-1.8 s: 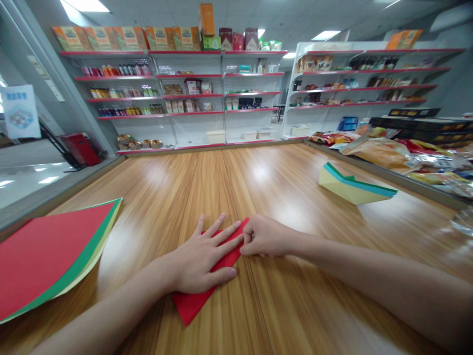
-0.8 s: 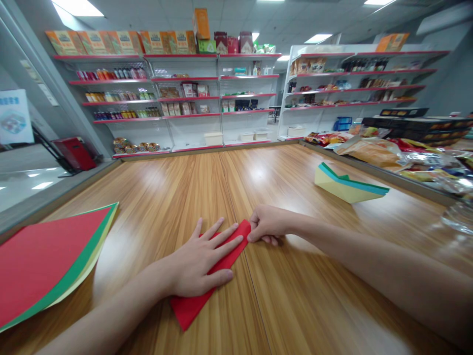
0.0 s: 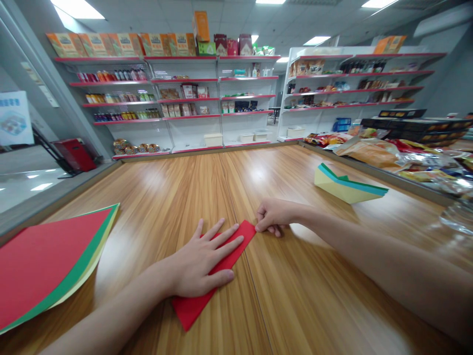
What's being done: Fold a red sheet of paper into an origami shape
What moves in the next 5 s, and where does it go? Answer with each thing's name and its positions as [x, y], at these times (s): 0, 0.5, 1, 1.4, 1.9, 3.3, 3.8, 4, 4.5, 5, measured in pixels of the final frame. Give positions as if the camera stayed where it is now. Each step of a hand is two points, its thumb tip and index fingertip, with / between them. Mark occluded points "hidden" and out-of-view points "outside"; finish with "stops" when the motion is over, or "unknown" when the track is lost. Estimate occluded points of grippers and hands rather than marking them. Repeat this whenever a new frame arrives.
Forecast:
folded red paper: [212, 270] [214, 268] [219, 264] [222, 264] [226, 264] [227, 254] [227, 255] [228, 256] [228, 261] [226, 263]
right hand: [257, 232]/[265, 230] [258, 224]/[266, 224] [242, 237]/[248, 237] [243, 248]/[251, 246] [239, 275]/[248, 281] [232, 305]/[243, 309] [229, 308]/[244, 309] [230, 304]/[245, 306] [231, 298]/[244, 302] [233, 290]/[245, 293]

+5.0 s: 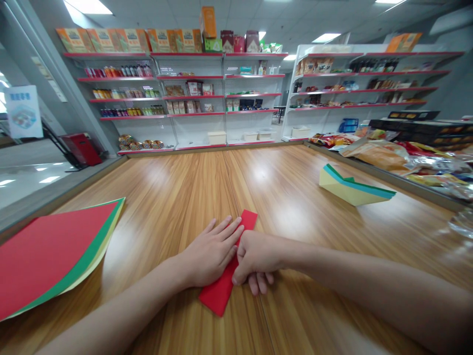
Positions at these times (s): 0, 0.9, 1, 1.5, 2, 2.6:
folded red paper: [230, 259] [230, 260] [230, 260] [231, 259] [229, 262] [225, 238]
left hand: [239, 250]/[247, 230] [240, 249]/[246, 228] [240, 249]/[246, 228] [240, 249]/[246, 227] [237, 249]/[243, 225] [227, 223]/[226, 199]
right hand: [236, 286]/[248, 289] [247, 249]/[259, 254] [249, 246]/[261, 250] [255, 225]/[264, 229] [263, 200]/[268, 207] [231, 237]/[222, 220]

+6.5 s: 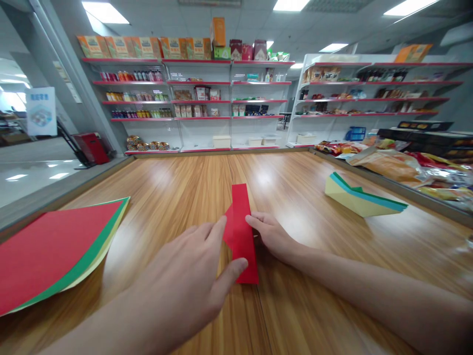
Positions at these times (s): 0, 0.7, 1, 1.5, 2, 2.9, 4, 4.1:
folded red paper: [241, 234] [233, 240] [232, 240] [235, 237] [233, 237] [236, 246] [239, 260] [238, 261]
left hand: [231, 271]/[225, 231] [240, 244]/[223, 200] [236, 245]/[220, 199] [218, 240]/[221, 204] [220, 238]/[231, 221] [222, 245]/[226, 227] [226, 231]/[226, 240] [225, 231]/[223, 241]
right hand: [243, 217]/[242, 229] [238, 234]/[230, 207] [237, 236]/[230, 208] [248, 224]/[233, 219] [251, 229]/[236, 222] [251, 241]/[235, 211] [259, 247]/[236, 235] [260, 248]/[237, 239]

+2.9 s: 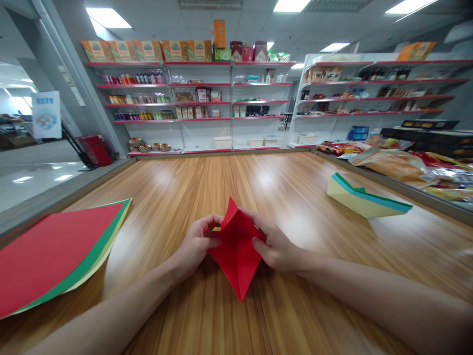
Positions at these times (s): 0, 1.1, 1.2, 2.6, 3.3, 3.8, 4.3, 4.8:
folded red paper: [237, 248] [241, 262] [239, 263] [250, 275] [254, 297] [252, 309] [253, 307] [240, 262]
left hand: [223, 246]/[227, 228] [227, 232]/[227, 241] [226, 232]/[225, 243] [239, 241]/[245, 247] [243, 257]/[235, 271] [246, 268]/[230, 280] [244, 262]/[236, 278] [214, 219]/[242, 240]
right hand: [253, 242]/[236, 212] [260, 249]/[237, 237] [261, 250]/[238, 240] [244, 224]/[241, 219] [239, 246]/[256, 260] [241, 261]/[258, 270] [241, 267]/[259, 275] [247, 227]/[242, 235]

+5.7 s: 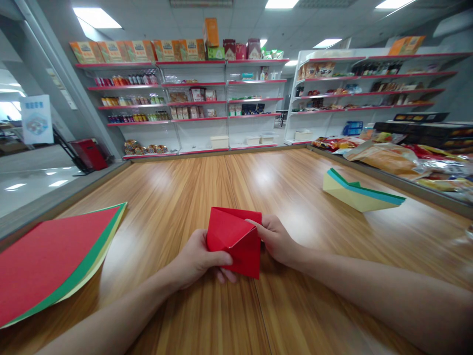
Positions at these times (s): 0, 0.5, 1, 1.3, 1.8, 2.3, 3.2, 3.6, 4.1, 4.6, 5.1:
folded red paper: [235, 242] [235, 238] [233, 226] [233, 221] [234, 239] [239, 252] [242, 265] [241, 263] [238, 264] [237, 267] [237, 269]
left hand: [237, 260]/[236, 256] [238, 249]/[238, 252] [233, 234]/[238, 236] [236, 234]/[239, 234] [231, 237]/[233, 214] [228, 235]/[236, 221] [228, 237]/[230, 245] [231, 240]/[236, 246] [226, 235]/[231, 240] [227, 239]/[234, 242] [229, 243]/[236, 244]
right hand: [248, 222]/[251, 242] [248, 218]/[252, 238] [259, 203]/[236, 215] [247, 216]/[237, 201] [242, 224]/[231, 225] [241, 226]/[237, 235] [238, 231]/[244, 247] [240, 224]/[241, 240] [239, 229]/[246, 247] [238, 235]/[252, 249] [238, 240]/[245, 246]

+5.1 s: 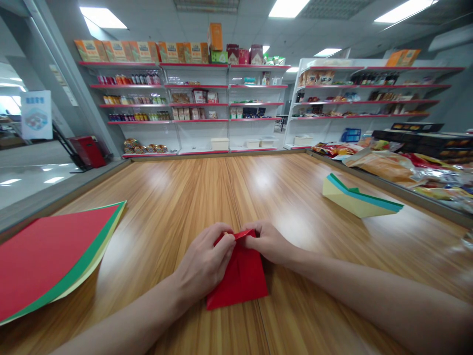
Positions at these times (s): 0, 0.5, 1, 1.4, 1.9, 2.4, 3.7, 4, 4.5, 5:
folded red paper: [239, 271] [239, 273] [241, 274] [243, 274] [245, 277] [242, 266] [236, 266] [235, 268] [232, 249] [234, 257]
left hand: [231, 245]/[237, 246] [231, 246]/[237, 248] [234, 248]/[239, 249] [236, 249]/[240, 249] [238, 252]/[241, 252] [232, 237]/[238, 230] [227, 234]/[226, 250] [228, 237]/[228, 252] [230, 232]/[226, 221] [231, 230]/[229, 232]
right hand: [240, 242]/[246, 248] [239, 240]/[245, 249] [238, 246]/[239, 249] [241, 245]/[243, 251] [243, 242]/[246, 251] [245, 228]/[247, 223] [242, 244]/[240, 242] [242, 246]/[240, 247] [243, 228]/[241, 217] [240, 229]/[244, 243]

